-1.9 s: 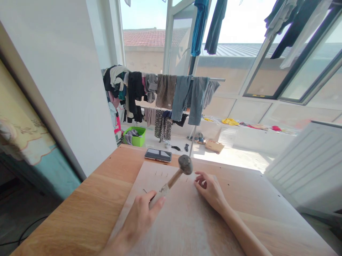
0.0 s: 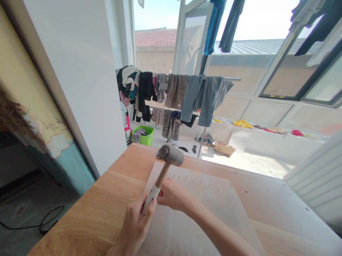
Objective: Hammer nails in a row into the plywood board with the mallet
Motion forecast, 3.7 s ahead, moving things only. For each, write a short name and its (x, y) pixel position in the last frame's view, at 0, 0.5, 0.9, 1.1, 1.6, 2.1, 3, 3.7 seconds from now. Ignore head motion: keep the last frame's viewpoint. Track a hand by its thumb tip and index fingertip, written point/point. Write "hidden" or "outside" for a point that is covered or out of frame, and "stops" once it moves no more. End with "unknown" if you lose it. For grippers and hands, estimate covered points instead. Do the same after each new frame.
rubber mallet with wooden handle: (161, 176) (164, 177) (167, 178) (169, 179) (175, 181) (210, 190) (205, 190) (208, 191)
small steel nail: hidden (202, 191) (222, 185) (222, 185) (219, 188) (218, 189) (218, 189) (310, 218)
left hand: (156, 200)/(150, 215) (156, 201)/(151, 215) (158, 203)/(151, 216) (159, 204)/(152, 217) (165, 204)/(156, 217) (198, 204)/(190, 213) (196, 207)/(185, 213) (199, 208)/(187, 216)

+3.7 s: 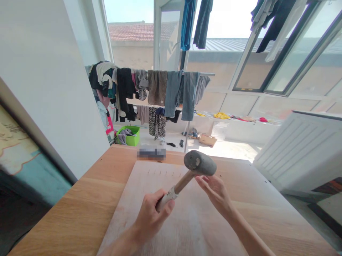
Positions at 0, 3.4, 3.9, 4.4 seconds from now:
rubber mallet with wooden handle: (183, 182) (305, 241) stops
plywood board: (172, 215) (246, 223) (245, 224) (244, 228)
left hand: (173, 200)/(164, 211) outside/(210, 236) outside/(208, 239) outside/(210, 240)

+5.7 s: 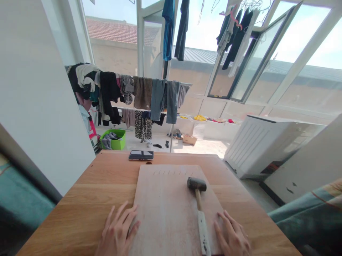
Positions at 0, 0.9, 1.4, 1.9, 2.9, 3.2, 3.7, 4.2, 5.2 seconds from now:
rubber mallet with wooden handle: (200, 204) (187, 195) (182, 192) (178, 190) (177, 194) stops
plywood board: (175, 208) (156, 197) stops
left hand: (138, 222)/(138, 214) (145, 164)/(146, 163) (143, 161)/(143, 166) (143, 160)/(143, 167) (145, 157)/(145, 164) (148, 170)/(149, 169) (150, 167)/(151, 169) (150, 167)/(152, 169) (147, 175)/(149, 176)
right hand: (217, 224)/(217, 214) (180, 197)/(178, 194) (174, 198)/(174, 194) (179, 173)/(177, 174) (166, 163)/(166, 164) (167, 165)/(164, 165) (160, 167)/(157, 170) (158, 166)/(156, 169) (154, 169)/(153, 171)

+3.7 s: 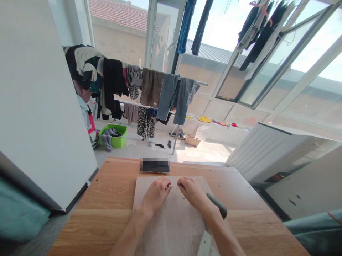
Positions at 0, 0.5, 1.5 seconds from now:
left hand: (171, 186)/(172, 189) (171, 186)/(173, 189) (174, 202)/(174, 201)
right hand: (183, 185)/(179, 189) (182, 187)/(180, 190) (184, 196)/(179, 196)

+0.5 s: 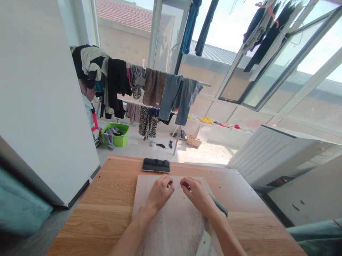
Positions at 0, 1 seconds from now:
left hand: (171, 185)/(173, 188) (174, 201)/(174, 200)
right hand: (182, 186)/(180, 189) (184, 195)/(179, 195)

